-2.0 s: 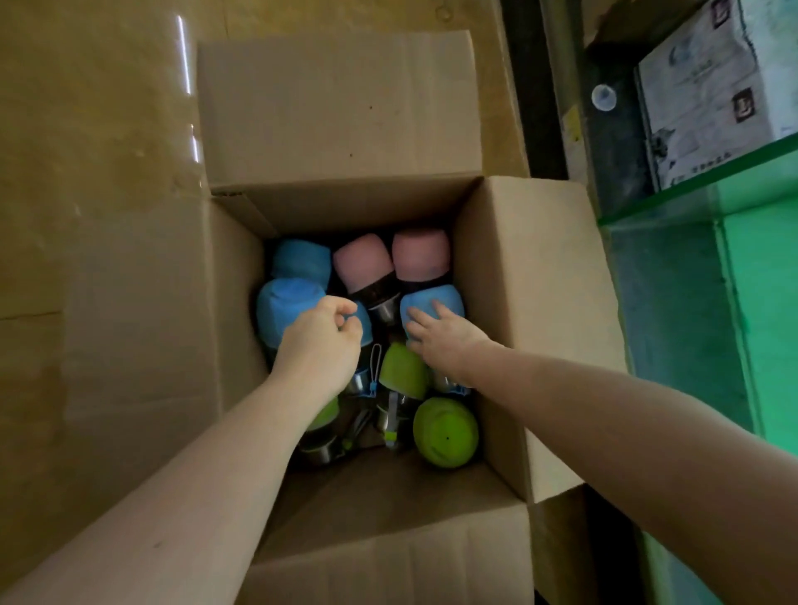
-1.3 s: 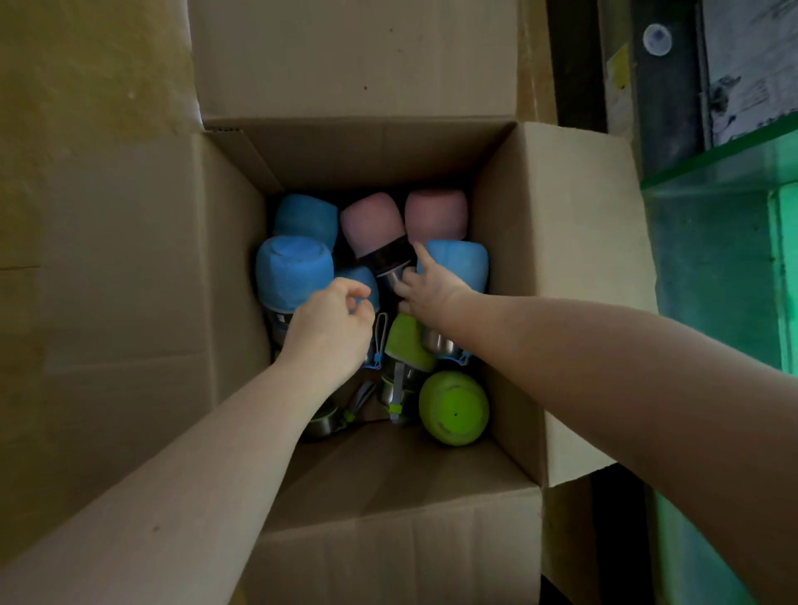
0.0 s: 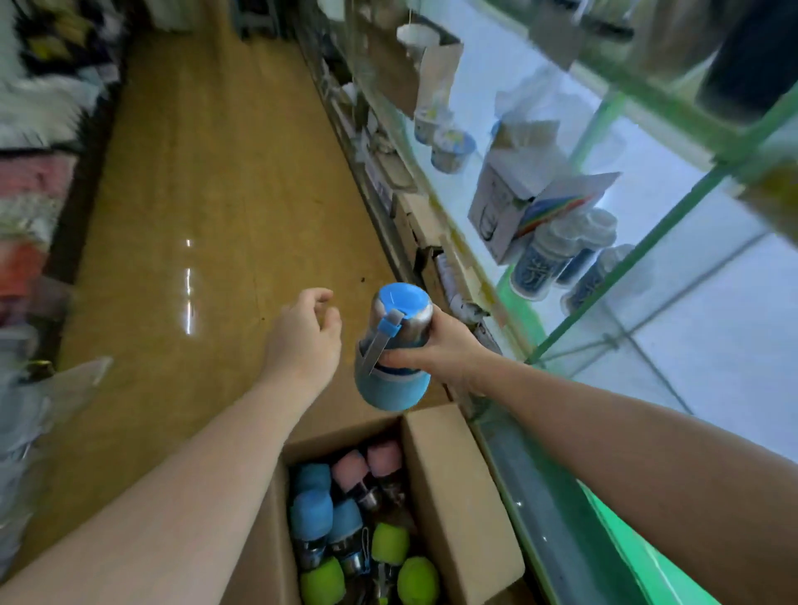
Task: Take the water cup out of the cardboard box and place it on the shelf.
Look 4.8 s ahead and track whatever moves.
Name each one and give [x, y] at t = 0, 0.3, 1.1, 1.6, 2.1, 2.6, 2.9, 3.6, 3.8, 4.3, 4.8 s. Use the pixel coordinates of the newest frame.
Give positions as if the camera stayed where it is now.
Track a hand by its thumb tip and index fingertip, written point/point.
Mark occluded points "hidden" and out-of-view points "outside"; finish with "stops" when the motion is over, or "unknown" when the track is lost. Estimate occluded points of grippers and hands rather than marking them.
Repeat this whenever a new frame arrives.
blue-sleeved bottle with grey strap: [394, 349] [489, 143] hidden hidden hidden hidden hidden hidden hidden hidden hidden
left hand: [328, 301]/[327, 288] outside unknown
right hand: [373, 357]/[387, 310] [453, 105]/[471, 74] unknown

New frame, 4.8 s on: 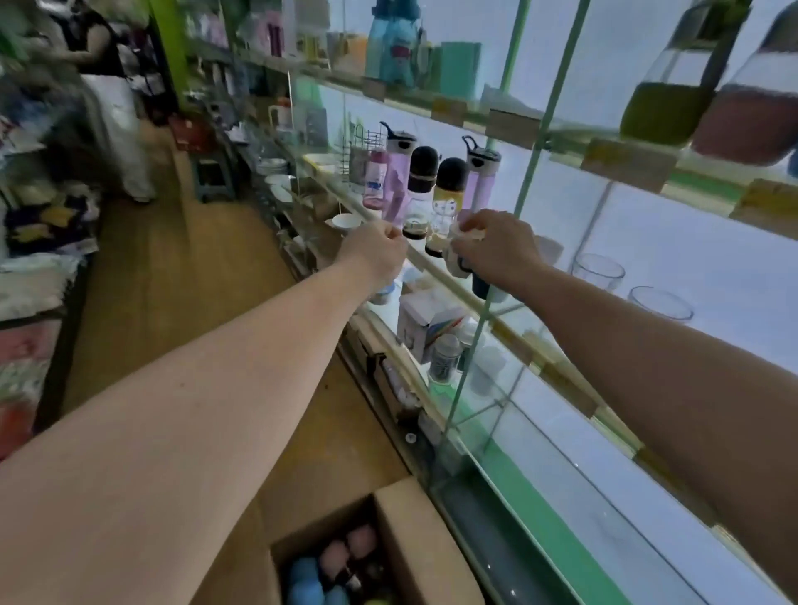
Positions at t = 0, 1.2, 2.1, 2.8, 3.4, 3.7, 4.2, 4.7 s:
green-sleeved bottle with loop strap: hidden outside outside outside [359, 569] [354, 499] [367, 351] [432, 194]
left hand: [400, 233]/[401, 239] [351, 578]/[351, 578] outside [345, 591]/outside [372, 552]/[351, 539] [366, 489]/[349, 469] [386, 343]/[376, 309] [490, 159]/[455, 143]
right hand: [454, 234]/[457, 221] [394, 590]/[391, 579] outside outside/[370, 590] [361, 599]/[359, 553] [357, 534]/[357, 480] [370, 390]/[370, 337] [433, 252]/[427, 208]

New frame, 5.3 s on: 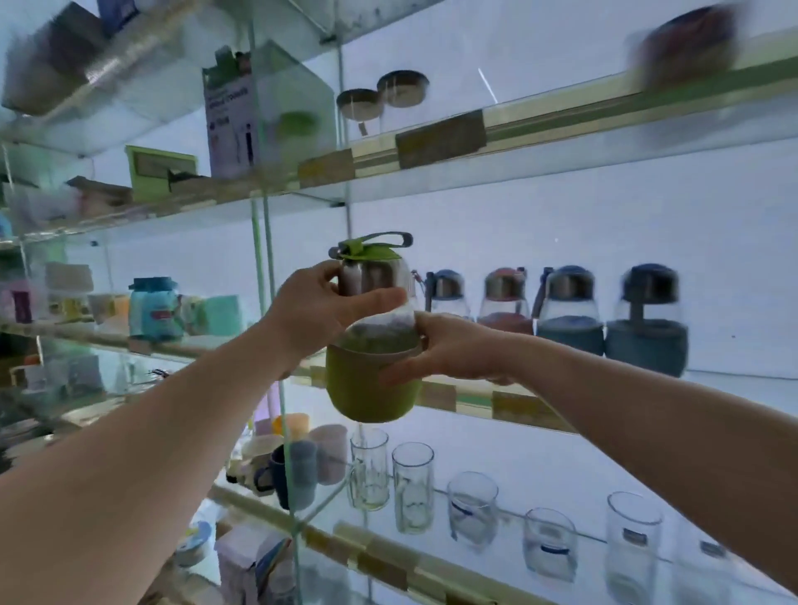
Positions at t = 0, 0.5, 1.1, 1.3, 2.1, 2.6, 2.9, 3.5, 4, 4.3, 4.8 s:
green-sleeved bottle with loop strap: [373, 337] [711, 304] [792, 321] [775, 325] [758, 328] [768, 325] [768, 325] hidden hidden hidden hidden
left hand: [406, 288]/[384, 280] [752, 250]/[701, 254] outside outside/[768, 290] [786, 290]/[707, 267] [686, 254]/[666, 251] [504, 319]/[494, 321] outside outside outside outside
right hand: [373, 373]/[373, 340] [695, 345]/[671, 310] [777, 357]/[756, 334] [765, 359]/[746, 339] [751, 359]/[741, 339] [759, 266]/[750, 253] [538, 320]/[528, 315] outside outside outside outside

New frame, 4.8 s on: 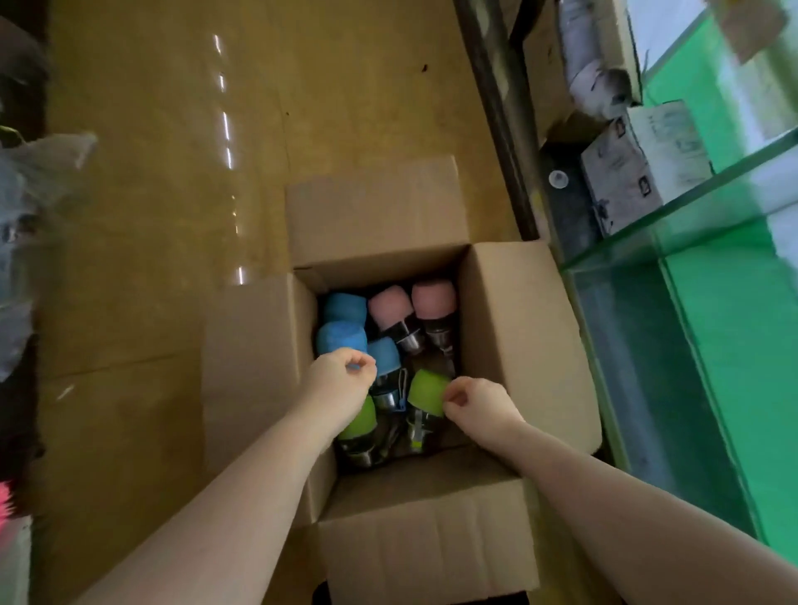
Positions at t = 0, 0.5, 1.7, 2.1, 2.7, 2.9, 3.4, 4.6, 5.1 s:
green-sleeved bottle with grey strap: [425, 407] [425, 407] [433, 422] [430, 393] hidden hidden hidden hidden hidden
left hand: [373, 358]/[380, 361] [391, 387]/[398, 387] [389, 391]/[394, 389] [410, 367]/[403, 381] unknown
right hand: [449, 403]/[438, 397] [438, 413]/[431, 400] [455, 443]/[434, 392] [426, 425]/[441, 373] [681, 116]/outside unknown

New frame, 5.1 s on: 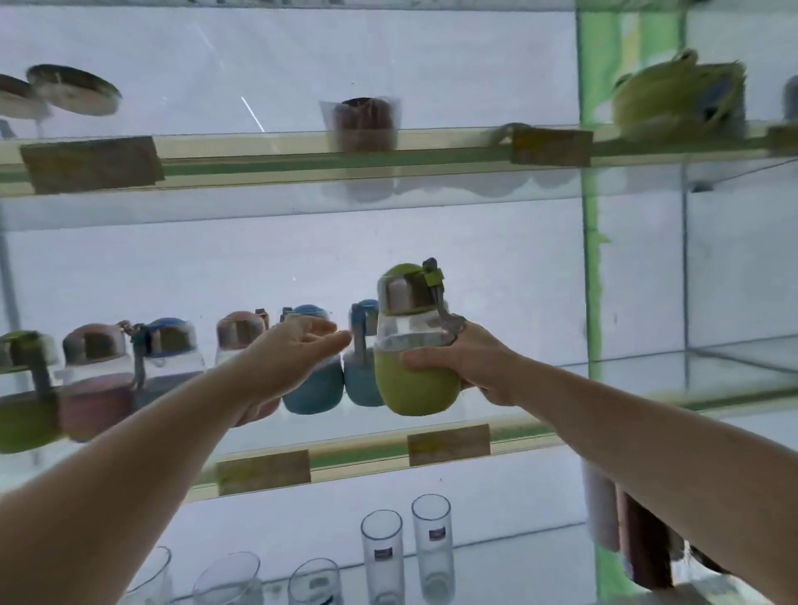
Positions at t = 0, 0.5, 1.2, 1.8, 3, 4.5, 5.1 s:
green-sleeved bottle with grey strap: [416, 343] [501, 341] [489, 342] [492, 341] hidden hidden hidden
left hand: [350, 330]/[344, 327] [422, 331]/[413, 323] [446, 322]/[437, 315] [440, 319]/[434, 313] outside unknown
right hand: [397, 359]/[412, 324] [477, 351]/[502, 330] [465, 352]/[492, 332] [481, 307]/[518, 272] outside unknown

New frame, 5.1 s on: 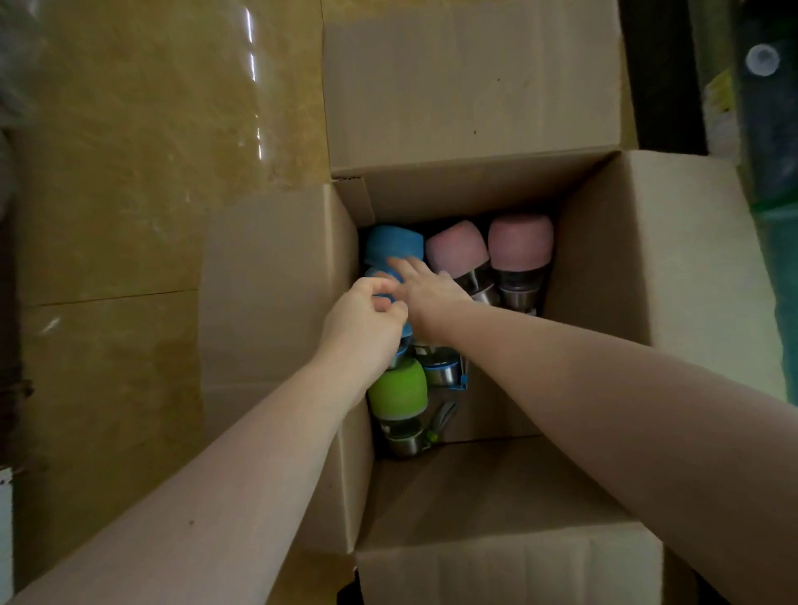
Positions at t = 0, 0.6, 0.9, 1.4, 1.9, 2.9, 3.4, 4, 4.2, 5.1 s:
large blue-sleeved bottle with steel cap: [391, 306] [389, 316] [393, 318] [417, 319] [444, 324] hidden hidden hidden hidden hidden
left hand: [397, 297]/[397, 278] [380, 317]/[385, 295] [384, 318]/[384, 298] [388, 318]/[382, 295] [406, 294]/[377, 296] unknown
right hand: [410, 315]/[373, 262] [362, 304]/[348, 279] [383, 305]/[364, 287] [439, 340]/[414, 263] [438, 353]/[457, 299] [639, 178]/[637, 36] unknown

